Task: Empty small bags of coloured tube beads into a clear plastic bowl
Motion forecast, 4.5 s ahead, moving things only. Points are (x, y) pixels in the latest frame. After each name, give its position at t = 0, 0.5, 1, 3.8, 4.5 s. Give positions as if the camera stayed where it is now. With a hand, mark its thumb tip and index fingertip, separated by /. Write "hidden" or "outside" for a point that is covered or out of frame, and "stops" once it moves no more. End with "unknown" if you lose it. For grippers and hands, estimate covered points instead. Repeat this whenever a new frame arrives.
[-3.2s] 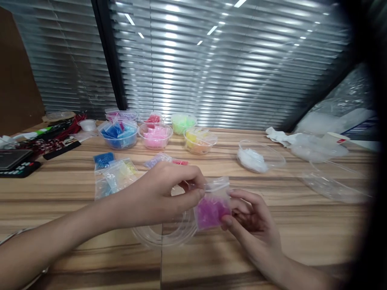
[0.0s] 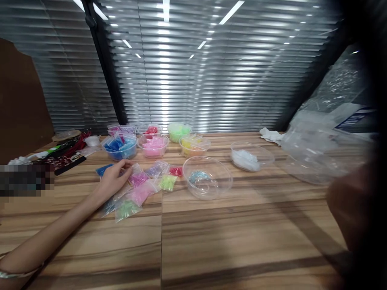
small bag of pale yellow beads: (126, 182) (126, 182) (126, 182) (126, 182) (135, 173)
small bag of light pink beads: (143, 193) (143, 193) (143, 193) (143, 193) (152, 191)
left hand: (133, 168)/(134, 165) (136, 170)/(135, 167) (136, 170)/(135, 168) (105, 192)/(105, 192) (112, 192)/(106, 190)

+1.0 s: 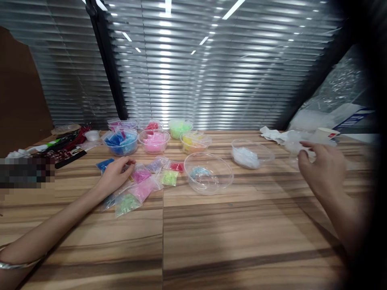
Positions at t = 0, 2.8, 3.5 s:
small bag of pale yellow beads: (125, 177) (125, 177) (135, 168)
small bag of light pink beads: (145, 188) (145, 188) (153, 185)
left hand: (136, 165)/(135, 163) (106, 186)/(105, 186) (112, 186)/(106, 184)

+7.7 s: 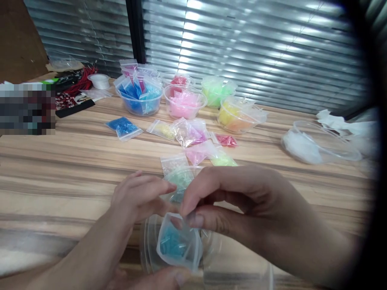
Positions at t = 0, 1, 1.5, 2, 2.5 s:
small bag of light blue beads: (178, 242) (182, 245) (182, 268) (184, 266) (187, 267)
left hand: (160, 259)/(160, 187) (174, 266)/(179, 204) outside/(175, 233) (157, 249)/(172, 212) (155, 272)/(189, 241)
right hand: (184, 216)/(185, 221) (188, 239)/(182, 242) (179, 255)/(195, 259) unknown

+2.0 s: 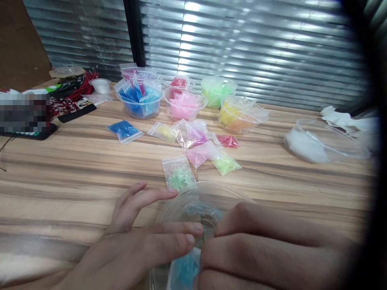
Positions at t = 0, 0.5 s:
left hand: (159, 253)/(174, 215) (158, 276)/(191, 245)

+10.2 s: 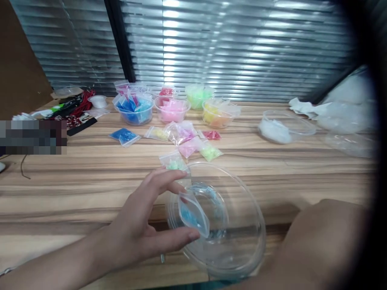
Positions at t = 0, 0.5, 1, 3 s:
small bag of light blue beads: (193, 214) (189, 208) (185, 209) (185, 221)
left hand: (186, 227)/(188, 174) (183, 214)/(180, 170) (194, 223)/(185, 168) (187, 252)/(187, 179)

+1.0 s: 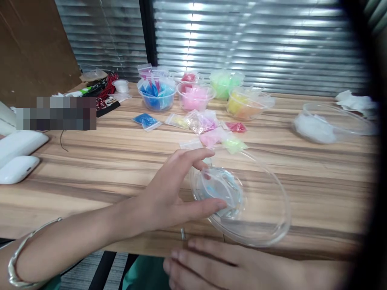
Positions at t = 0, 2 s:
small bag of light blue beads: (216, 193) (218, 204)
left hand: (224, 208)/(220, 152) (218, 233)/(223, 163)

